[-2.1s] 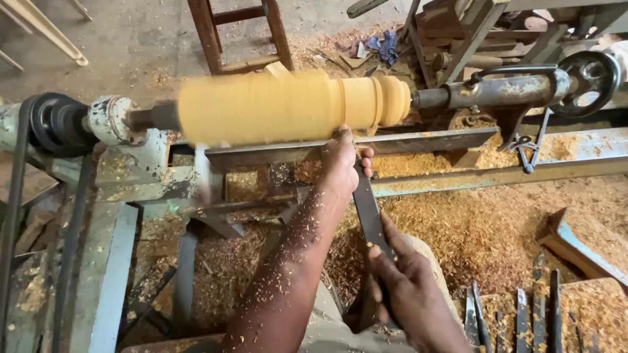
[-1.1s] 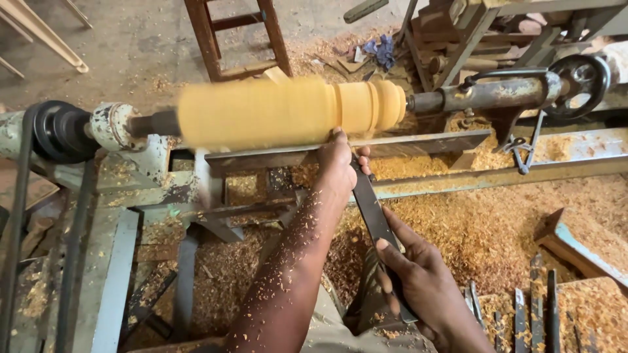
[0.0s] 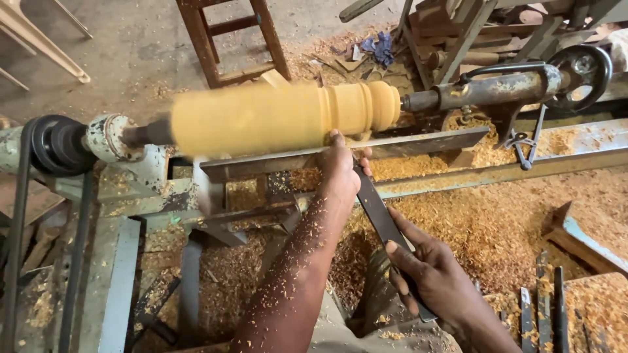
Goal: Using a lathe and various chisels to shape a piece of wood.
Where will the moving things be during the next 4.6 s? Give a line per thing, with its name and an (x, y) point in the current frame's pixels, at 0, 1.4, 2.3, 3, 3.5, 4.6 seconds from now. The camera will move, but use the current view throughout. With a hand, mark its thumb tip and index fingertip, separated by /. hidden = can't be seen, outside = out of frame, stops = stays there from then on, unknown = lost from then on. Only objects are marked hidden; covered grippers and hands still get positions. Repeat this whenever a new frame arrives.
long flat pointed steel chisel: (383, 226) (398, 223) (371, 236) (402, 213) (388, 230) (392, 225)
left hand: (334, 129)/(350, 136) (329, 138)/(351, 145) (329, 133)/(343, 142) (329, 138)/(342, 141) (326, 141)/(335, 144) (328, 136)/(352, 143)
right hand: (384, 243)/(387, 209) (412, 239)/(401, 208) (370, 256)/(375, 218) (423, 240)/(409, 211) (405, 256)/(395, 217) (403, 250)/(395, 213)

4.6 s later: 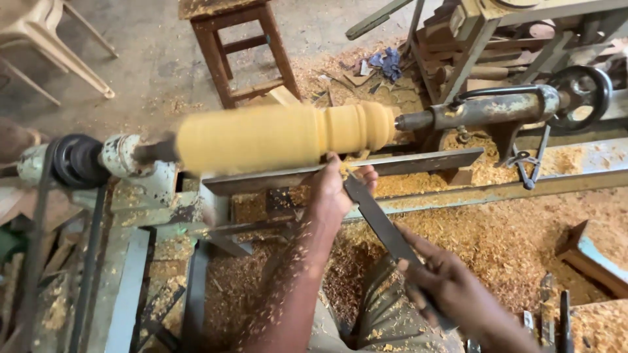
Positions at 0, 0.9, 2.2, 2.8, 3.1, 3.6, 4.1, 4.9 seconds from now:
long flat pointed steel chisel: (391, 238) (341, 253) (312, 251) (326, 239) (329, 237) (327, 246) (470, 339) outside
left hand: (331, 151)/(355, 158) (334, 144)/(351, 151) (337, 146)/(352, 154) (325, 145)/(343, 153) (324, 145)/(344, 153) (328, 146)/(342, 153) (349, 246)/(362, 240) (315, 304)/(321, 298)
right hand: (398, 263)/(392, 227) (359, 269)/(365, 232) (312, 268)/(334, 227) (356, 263)/(362, 225) (355, 266)/(363, 223) (342, 266)/(355, 225) outside/(455, 336) outside

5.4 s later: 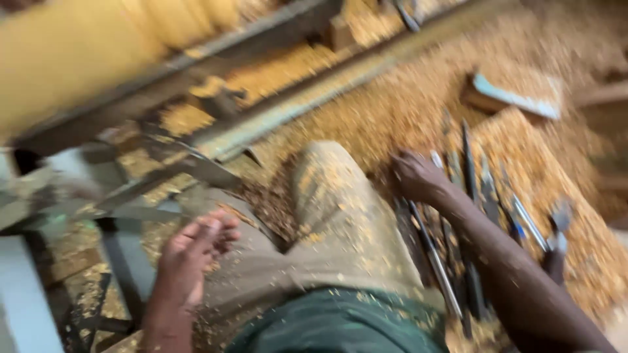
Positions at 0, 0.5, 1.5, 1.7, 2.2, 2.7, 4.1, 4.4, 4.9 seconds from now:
shorter flat dark steel chisel: (410, 230) (389, 180) (225, 120) (225, 123) (215, 119) (240, 115) (226, 126) (245, 113) (222, 123)
left hand: (210, 222)/(222, 216) (385, 195)/(378, 148) (154, 32)/(185, 33) (164, 34)/(188, 38) (169, 33)/(184, 33) (166, 35)/(199, 42) (174, 33)/(196, 39) (170, 36)/(195, 41) (175, 32)/(187, 31)
right hand: (391, 172)/(394, 167) (394, 138)/(394, 131) (212, 134)/(213, 100) (206, 139)/(212, 105) (192, 134)/(206, 97) (221, 129)/(220, 100) (198, 141)/(210, 105) (227, 124)/(224, 94) (191, 141)/(204, 104)

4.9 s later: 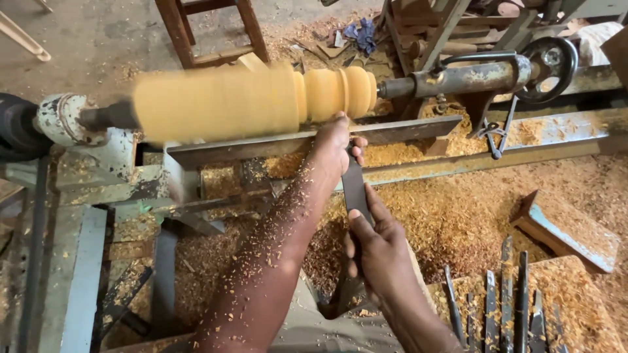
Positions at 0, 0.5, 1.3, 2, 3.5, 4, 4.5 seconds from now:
shorter flat dark steel chisel: (356, 199) (355, 200) (369, 198) (373, 202) (357, 204) (361, 200) (375, 200)
left hand: (341, 114)/(345, 114) (342, 111)/(345, 117) (342, 113)/(357, 124) (329, 117)/(346, 131) (340, 114)/(349, 122) (349, 112)/(354, 120) (344, 113)/(356, 123)
right hand: (352, 217)/(362, 185) (350, 211)/(361, 184) (372, 218)/(377, 187) (381, 215)/(381, 185) (356, 217)/(367, 190) (360, 214)/(372, 184) (379, 214)/(382, 184)

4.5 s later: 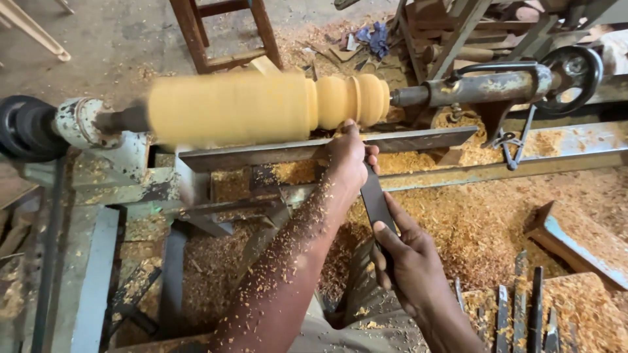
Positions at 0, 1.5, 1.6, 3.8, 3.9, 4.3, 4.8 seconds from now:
shorter flat dark steel chisel: (377, 208) (380, 206) (391, 206) (435, 318) stops
wide chisel with black handle: hidden hidden hidden outside outside (451, 306) (349, 211)
left hand: (346, 119)/(359, 129) (340, 126)/(357, 137) (331, 129)/(350, 134) unknown
right hand: (377, 227)/(382, 195) (389, 227)/(392, 197) (401, 219)/(394, 190) outside outside (480, 330)/(443, 299) (348, 237)/(359, 201)

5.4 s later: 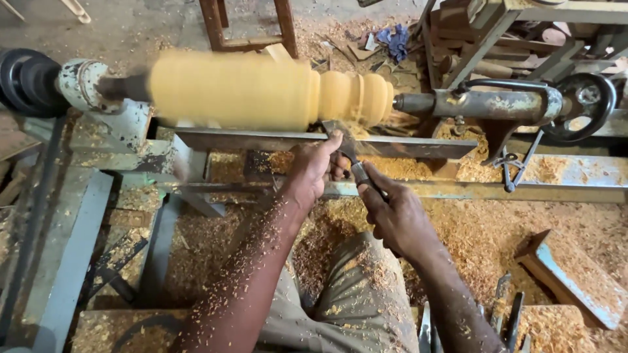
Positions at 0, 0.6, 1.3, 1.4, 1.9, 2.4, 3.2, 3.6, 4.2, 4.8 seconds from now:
wide chisel with black handle: (359, 174) (370, 165) (375, 164) (374, 165) (376, 165) (375, 163) (351, 168) (354, 172) (345, 181) (314, 169)
right hand: (362, 189)/(368, 166) (373, 179)/(378, 155) (381, 179)/(382, 158) (379, 179)/(381, 158) (381, 178)/(381, 156) (378, 177)/(379, 155) (349, 185)/(363, 162) (365, 186)/(349, 203) (347, 180)/(335, 211) (307, 172)/(291, 193)

